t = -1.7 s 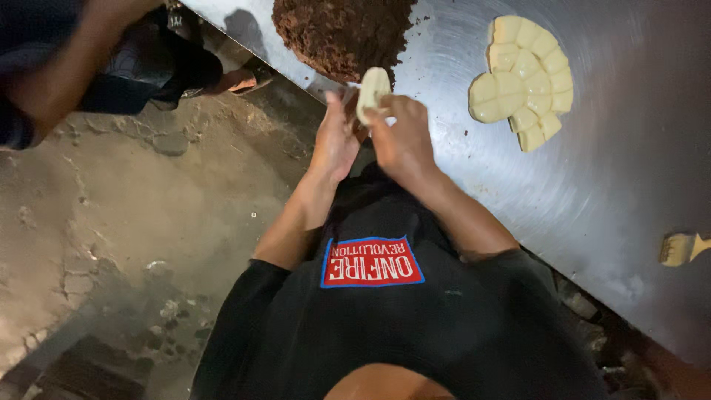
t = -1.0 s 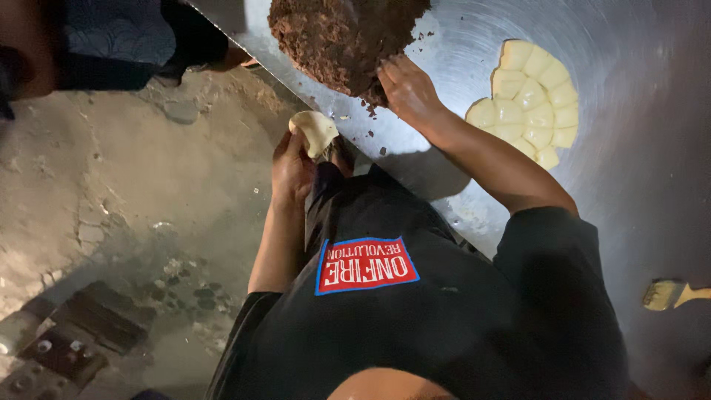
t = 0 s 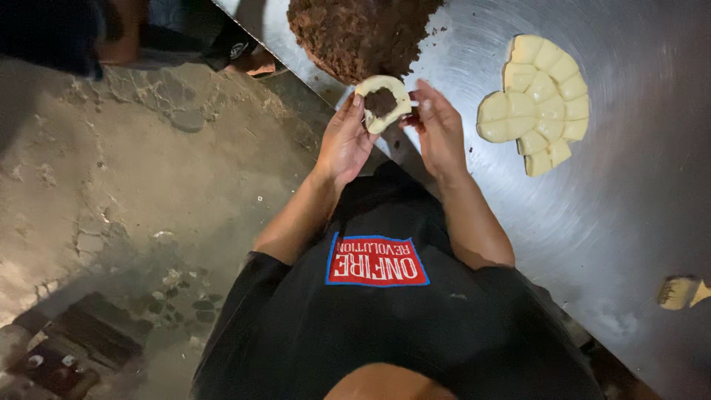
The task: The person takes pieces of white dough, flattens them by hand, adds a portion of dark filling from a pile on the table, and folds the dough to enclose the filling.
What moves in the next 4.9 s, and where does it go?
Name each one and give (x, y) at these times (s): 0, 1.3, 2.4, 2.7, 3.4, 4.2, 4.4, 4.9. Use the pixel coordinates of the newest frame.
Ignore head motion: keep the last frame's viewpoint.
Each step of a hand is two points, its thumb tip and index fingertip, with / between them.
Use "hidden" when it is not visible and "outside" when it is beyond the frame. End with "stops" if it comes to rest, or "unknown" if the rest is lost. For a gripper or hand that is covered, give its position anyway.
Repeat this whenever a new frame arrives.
white dough piece: (382, 102) (364, 115) (376, 132) (376, 113) (395, 162) (415, 142) (430, 125) (463, 120)
dark filling portion: (380, 102) (366, 113) hidden hidden hidden hidden hidden hidden
left hand: (356, 99)/(372, 86) (354, 117)/(349, 100) (371, 138)/(369, 108) (371, 131)/(357, 95) (373, 150)/(381, 141) (406, 98)/(429, 113) (433, 94)/(453, 112) (380, 124)/(385, 123)
right hand: (426, 102)/(416, 89) (404, 96)/(399, 86) (373, 158)/(374, 151) (378, 122)/(388, 116) (400, 178)/(404, 159) (422, 145)/(432, 131) (434, 153)/(443, 125) (482, 92)/(482, 80)

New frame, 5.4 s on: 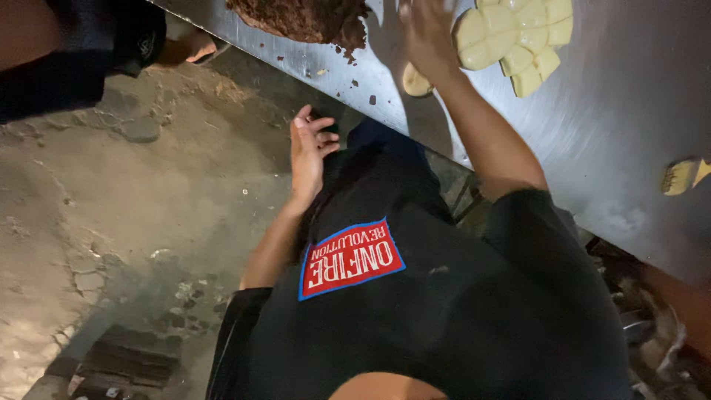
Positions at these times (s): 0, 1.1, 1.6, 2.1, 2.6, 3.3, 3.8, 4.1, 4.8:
white dough piece: (470, 28) (433, 84) (414, 117) (318, 142) (327, 98) (234, 153) (281, 94) (297, 89) (304, 74)
dark filling portion: hidden hidden hidden hidden hidden hidden (302, 111) (294, 97) (298, 69)
left hand: (298, 120)/(309, 106) (427, 91)/(424, 82) (419, 127)/(412, 112) (270, 138)/(299, 130) (285, 95)/(310, 84) (223, 145)/(211, 136) (245, 105)/(260, 80) (267, 101)/(272, 69) (281, 133)/(265, 76)
right hand: (396, 11)/outside (373, 140)/(364, 128) (431, 142)/(431, 127) (313, 166)/(322, 145) (325, 136)/(326, 121) (360, 44)/(354, 31) (321, 121)/(315, 109) (330, 102)/(324, 85) (314, 101)/(313, 89)

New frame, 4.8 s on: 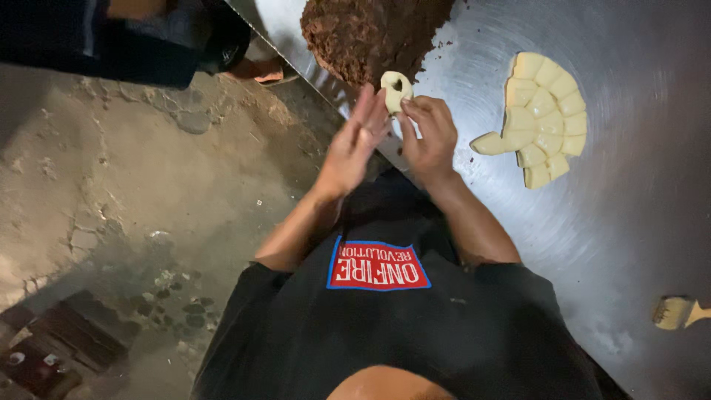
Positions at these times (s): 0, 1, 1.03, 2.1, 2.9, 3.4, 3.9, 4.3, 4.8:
white dough piece: (396, 91) (400, 154) (395, 155) (413, 163) (466, 132) (466, 132) (474, 165) (481, 195) hidden
white dough piece: (488, 143) (488, 143) (488, 143) (488, 143) (488, 143) (488, 143) (517, 135) (429, 193) (355, 151)
left hand: (369, 130)/(367, 84) (379, 143)/(356, 93) (375, 139)/(361, 100) (399, 110)/(420, 126) (383, 131)/(384, 129) (363, 137)/(367, 129) (522, 119)/(526, 101) (429, 192)/(433, 181) (331, 154)/(333, 134)
right hand: (399, 114)/(405, 103) (417, 156)/(415, 146) (411, 167)/(414, 148) (417, 175)/(426, 147) (487, 98)/(490, 87) (475, 75)/(489, 64) (448, 161)/(455, 146) (482, 200)/(467, 188) (356, 160)/(356, 135)

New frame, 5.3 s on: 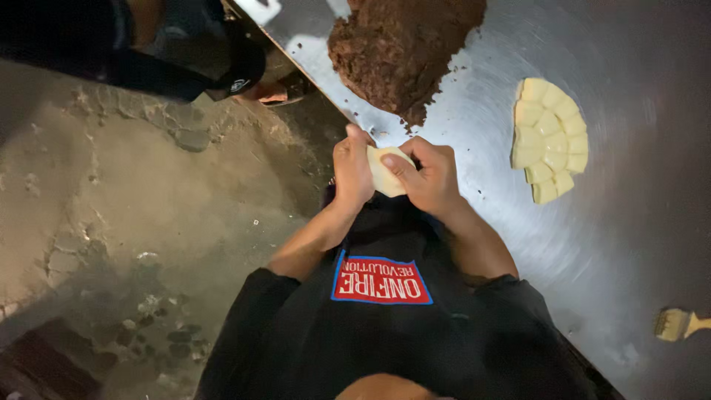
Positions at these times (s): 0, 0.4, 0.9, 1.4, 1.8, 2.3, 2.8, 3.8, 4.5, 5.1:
white dough piece: (388, 170) (364, 142) (346, 145) (387, 123) (406, 115) (406, 123) (406, 107) (418, 154) (423, 166) (444, 165)
left hand: (350, 125)/(373, 148) (350, 127)/(360, 123) (333, 133)/(347, 128) (375, 107)/(397, 103) (410, 117)/(411, 98) (388, 106)/(404, 94) (383, 108)/(408, 110) (401, 146)/(400, 133) (407, 115)/(427, 149) (447, 148)/(454, 155)
right hand: (386, 159)/(394, 158) (408, 155)/(391, 126) (436, 76)/(435, 65) (426, 122)/(423, 120) (412, 130)/(419, 110) (443, 108)/(436, 97) (409, 132)/(413, 114) (428, 176)/(442, 152) (428, 184)/(444, 169) (467, 165)/(466, 159)

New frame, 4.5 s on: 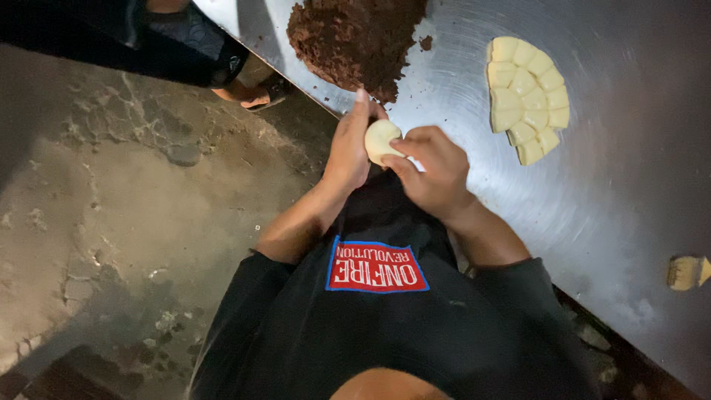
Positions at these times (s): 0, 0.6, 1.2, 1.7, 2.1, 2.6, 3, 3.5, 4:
white dough piece: (383, 142) (419, 140) (430, 138) (439, 137) (451, 137) hidden hidden hidden hidden
white dough piece: (548, 140) (548, 140) (548, 140) (548, 140) (548, 140) (532, 159) (554, 193) (424, 112) (398, 73)
left hand: (356, 92)/(384, 124) (419, 123)/(429, 129) (374, 138)/(371, 127) (363, 140)/(359, 127) (344, 137)/(343, 129) (375, 132)/(374, 123) (389, 132)/(387, 120) (399, 88)/(403, 110) (364, 75)/(388, 76)
right hand: (383, 158)/(395, 141) (433, 136)/(430, 130) (410, 88)/(422, 57) (426, 91)/(447, 67) (456, 137)/(446, 131) (550, 142)/(579, 133) (562, 195)/(574, 201) (419, 108)/(428, 108) (397, 115)/(387, 92)

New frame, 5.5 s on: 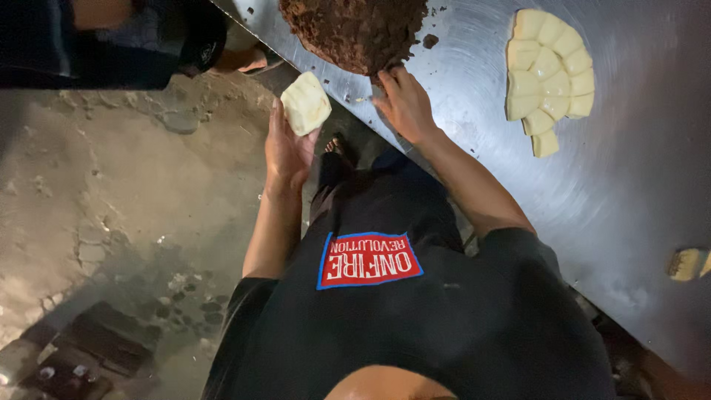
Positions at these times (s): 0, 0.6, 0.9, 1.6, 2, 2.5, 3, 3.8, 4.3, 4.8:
white dough piece: (306, 103) (344, 100) (349, 93) (358, 107) (372, 112) (382, 147) (388, 166) (427, 142) (466, 132) (466, 132)
left hand: (273, 103)/(298, 89) (318, 101)/(346, 83) (330, 100)/(344, 77) (351, 119)/(363, 102) (369, 142)/(335, 96) (358, 152)/(360, 128) (360, 146)/(369, 148) (432, 117)/(442, 131) (383, 139)/(384, 136) (382, 141)/(382, 132)
right hand: (375, 100)/(384, 74) (353, 119)/(344, 98) (366, 140)/(351, 105) (356, 147)/(354, 134) (371, 132)/(386, 122) (395, 183)/(398, 144) (390, 173)/(403, 168) (440, 159)/(439, 148) (496, 81)/(505, 62) (470, 76)/(481, 59)

